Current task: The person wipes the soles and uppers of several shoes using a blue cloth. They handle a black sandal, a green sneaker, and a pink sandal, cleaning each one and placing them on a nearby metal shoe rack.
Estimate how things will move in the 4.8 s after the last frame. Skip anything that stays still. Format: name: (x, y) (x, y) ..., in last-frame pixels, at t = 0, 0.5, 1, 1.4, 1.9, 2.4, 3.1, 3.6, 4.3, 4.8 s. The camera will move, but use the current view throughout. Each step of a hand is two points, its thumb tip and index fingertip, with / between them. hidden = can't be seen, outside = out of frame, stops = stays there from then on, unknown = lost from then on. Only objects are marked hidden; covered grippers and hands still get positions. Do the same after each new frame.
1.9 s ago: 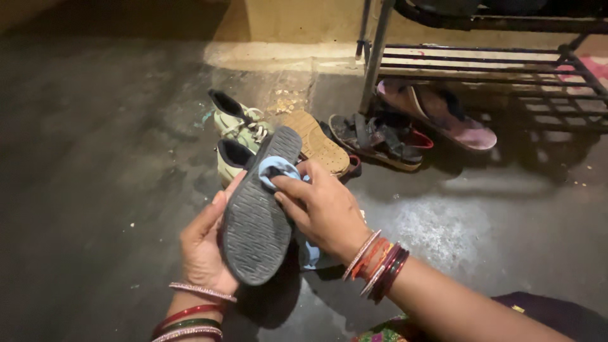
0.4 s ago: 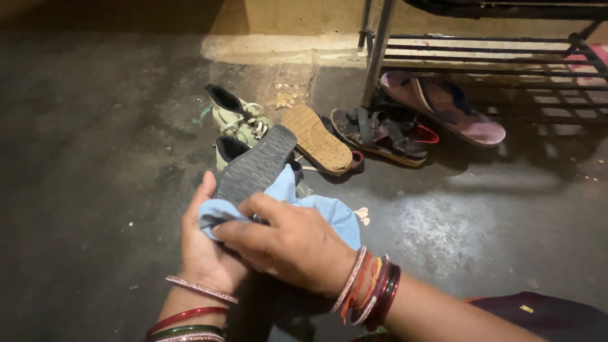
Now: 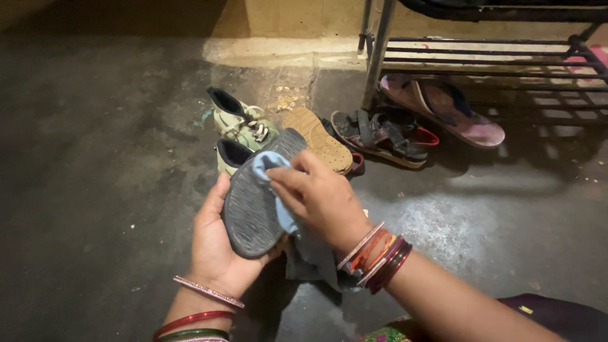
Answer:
black sandal with studded strap: (261, 195) (268, 180) (276, 209) (270, 193) (275, 213) (268, 210) (276, 212) (264, 219) (274, 212) (268, 217)
light blue cloth: (293, 214) (297, 199) (321, 222) (305, 213) (325, 234) (311, 205) (331, 234) (297, 237) (333, 230) (320, 244)
left hand: (219, 179)/(257, 178) (224, 175)/(265, 185) (239, 184)/(277, 189) (227, 191)/(256, 199) (235, 192)/(269, 195) (229, 194)/(263, 197) (235, 192)/(271, 198) (229, 190)/(265, 197) stops
right hand: (272, 187)/(268, 173) (245, 240)/(228, 223) (294, 175)/(291, 163) (234, 260)/(215, 242) (312, 173)/(311, 163) (256, 232)/(241, 210) (318, 178)/(312, 167) (275, 207)/(264, 189) (324, 176)/(323, 166) (292, 194)/(280, 176)

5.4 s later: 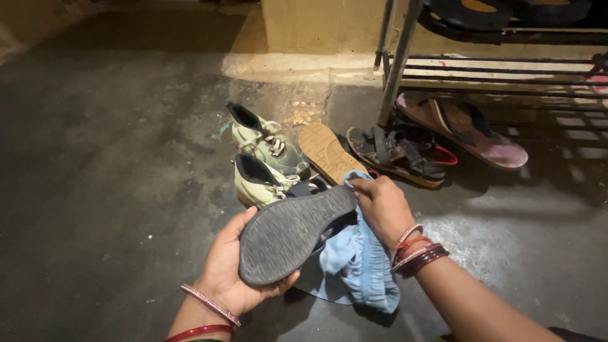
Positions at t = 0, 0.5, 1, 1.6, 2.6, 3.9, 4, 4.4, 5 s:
black sandal with studded strap: (295, 228) (288, 232) (281, 236) (291, 228) (284, 234) (285, 238) (283, 240) (291, 233) (272, 235)
light blue cloth: (359, 252) (343, 257) (329, 264) (350, 253) (331, 260) (312, 250) (313, 259) (347, 251) (344, 268)
left hand: (249, 209)/(283, 217) (250, 209)/(286, 217) (247, 210)/(278, 217) (247, 208)/(286, 216) (248, 210)/(282, 219) (247, 211)/(282, 218) (249, 212)/(281, 218) (252, 210)/(290, 220) (221, 211)/(256, 220)
right hand: (358, 194)/(352, 182) (333, 201)/(328, 188) (301, 224)/(287, 205) (338, 196)/(335, 182) (311, 215)/(303, 196) (276, 244)/(258, 225) (286, 233)/(273, 214) (334, 195)/(331, 184) (313, 219)/(327, 193)

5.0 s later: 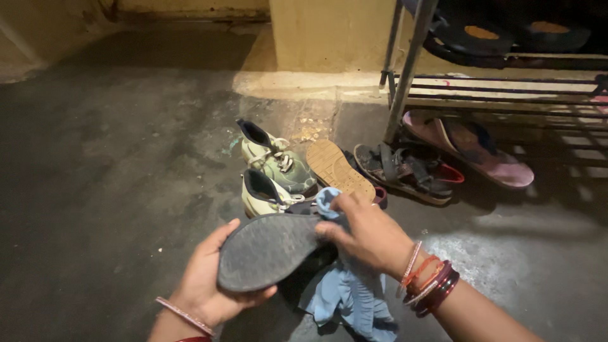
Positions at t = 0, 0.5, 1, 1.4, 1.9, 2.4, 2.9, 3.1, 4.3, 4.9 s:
black sandal with studded strap: (280, 247) (273, 240) (275, 239) (275, 254) (303, 253) (301, 248) (282, 264) (323, 244) (302, 252) (304, 247)
light blue cloth: (350, 280) (335, 259) (348, 214) (319, 204) (271, 233) (330, 212) (277, 223) (266, 225) (316, 206) (320, 204)
left hand: (232, 222)/(264, 232) (211, 217)/(245, 229) (217, 214)/(248, 224) (242, 215)/(274, 227) (248, 227)/(279, 237) (254, 223)/(285, 233) (252, 221)/(283, 228) stops
right hand: (319, 232)/(334, 207) (345, 259)/(321, 214) (359, 196)/(356, 163) (343, 191)/(351, 151) (271, 281)/(258, 231) (336, 227)/(325, 206) (288, 250)/(273, 224) (266, 273)/(248, 242) (330, 221)/(321, 202) (343, 228)/(331, 207)

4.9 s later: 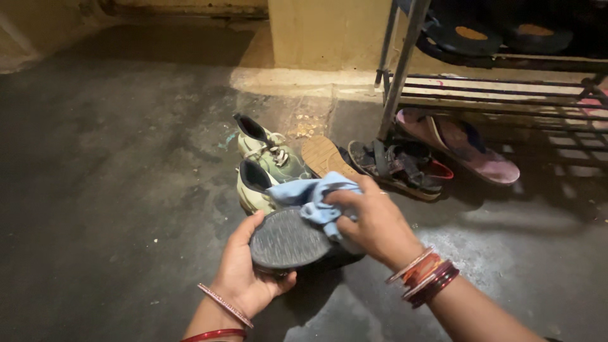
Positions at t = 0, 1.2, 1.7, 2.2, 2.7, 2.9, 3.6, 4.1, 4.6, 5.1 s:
black sandal with studded strap: (302, 240) (336, 240) (377, 260) (381, 255) (385, 247) (384, 243) (391, 245) (372, 246) (375, 249) (382, 241)
light blue cloth: (318, 199) (383, 182) (408, 175) (390, 189) (397, 190) (424, 178) (406, 180) (380, 210) (382, 207) (399, 185)
left hand: (256, 212)/(284, 221) (321, 196)/(325, 192) (369, 175)/(369, 135) (373, 182)/(388, 146) (383, 160)/(388, 146) (386, 157)/(390, 145) (395, 150)/(399, 141) (372, 154)/(376, 141) (379, 166)/(385, 138) (387, 168)/(395, 138)
right hand: (340, 223)/(329, 203) (403, 190)/(399, 165) (423, 179)/(420, 150) (386, 217)/(385, 180) (394, 210)/(390, 189) (430, 176)/(433, 155) (397, 205)/(398, 181) (384, 228)/(377, 203) (378, 231)/(375, 207) (382, 212)/(385, 186)

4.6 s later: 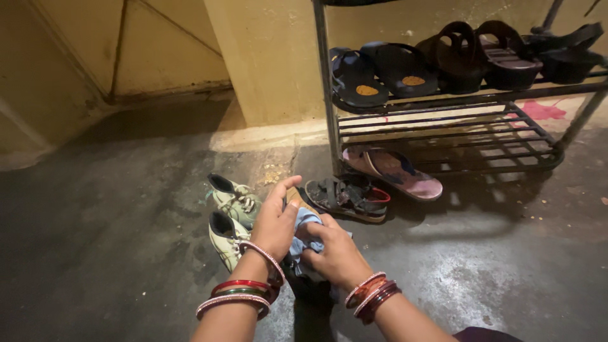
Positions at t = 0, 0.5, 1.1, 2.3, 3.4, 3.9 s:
black sandal with studded strap: (302, 268) (307, 261) (319, 255) (267, 198) (338, 36) hidden
light blue cloth: (306, 233) (316, 213) (334, 215) (315, 262) hidden hidden
left hand: (295, 201)/(298, 179) (302, 202)/(306, 178) (294, 216)/(307, 174) (181, 116)/(176, 84) outside unknown
right hand: (305, 253)/(301, 234) (305, 237)/(306, 216) (337, 219)/(342, 201) (320, 197)/(306, 195) outside/(453, 31) unknown

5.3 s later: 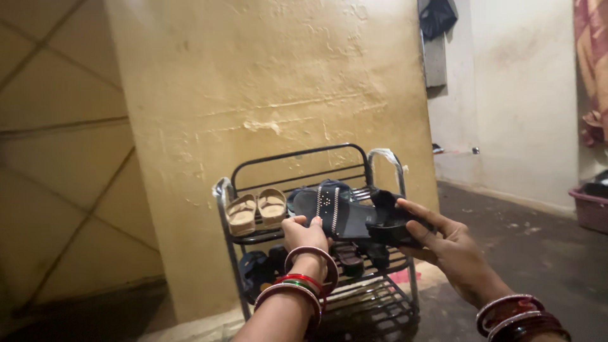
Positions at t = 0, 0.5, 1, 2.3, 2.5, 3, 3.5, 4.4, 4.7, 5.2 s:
black sandal with studded strap: (356, 219) (383, 229) (425, 236) (399, 229) (393, 230) (397, 235) (402, 242) stops
left hand: (318, 218)/(305, 220) (350, 223)/(337, 222) (373, 229)/(364, 213) (361, 244)/(358, 225) (358, 245)/(356, 227) (348, 247)/(346, 229) (345, 243)/(343, 222) (271, 250)/(267, 224) (228, 268)/(223, 242) (175, 321)/(170, 293)
right hand: (411, 224)/(402, 204) (417, 255)/(416, 236) (454, 257)/(456, 248) (404, 241)/(409, 235) (397, 243)/(400, 237) (404, 251)/(402, 238) (412, 236)/(415, 225) (349, 197)/(360, 176) (301, 209)/(308, 187) (238, 254)/(238, 234)

